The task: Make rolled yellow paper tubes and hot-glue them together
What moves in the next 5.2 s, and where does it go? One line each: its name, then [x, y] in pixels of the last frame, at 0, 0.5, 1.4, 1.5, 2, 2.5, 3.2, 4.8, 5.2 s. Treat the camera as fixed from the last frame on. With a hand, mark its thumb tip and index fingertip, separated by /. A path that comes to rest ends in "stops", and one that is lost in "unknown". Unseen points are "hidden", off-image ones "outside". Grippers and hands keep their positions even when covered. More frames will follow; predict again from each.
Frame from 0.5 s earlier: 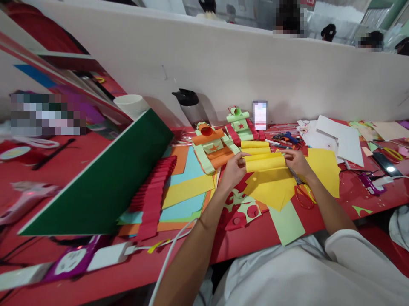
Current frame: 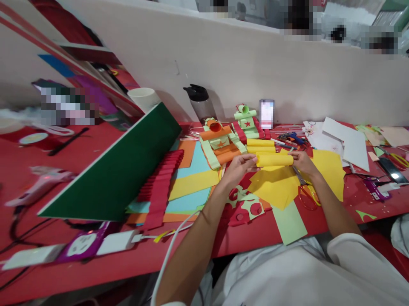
long yellow paper roll: [274, 159] [274, 158] [274, 159] [274, 159] [274, 160] [273, 162] [271, 163] [270, 167] [270, 167]
left hand: [260, 159]/[258, 160] [260, 159]/[257, 160] [263, 161]/[256, 161] [263, 160]/[256, 162] [257, 161]/[255, 163] [265, 165]/[261, 159] [262, 168]/[258, 152] stops
right hand: [284, 163]/[283, 159] [284, 163]/[284, 159] [285, 163]/[284, 160] [285, 163]/[284, 160] [285, 163]/[284, 160] [284, 161]/[284, 158] [288, 160]/[284, 154] [295, 132]/[298, 138] [295, 131]/[299, 135]

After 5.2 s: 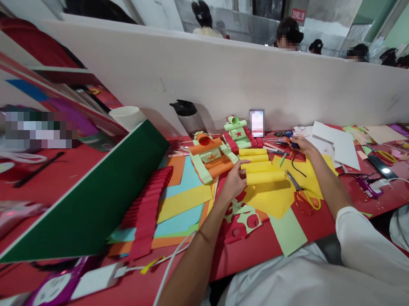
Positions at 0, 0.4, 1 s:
left hand: [257, 180]/[250, 163] [256, 177]/[248, 162] [253, 173]/[242, 160]

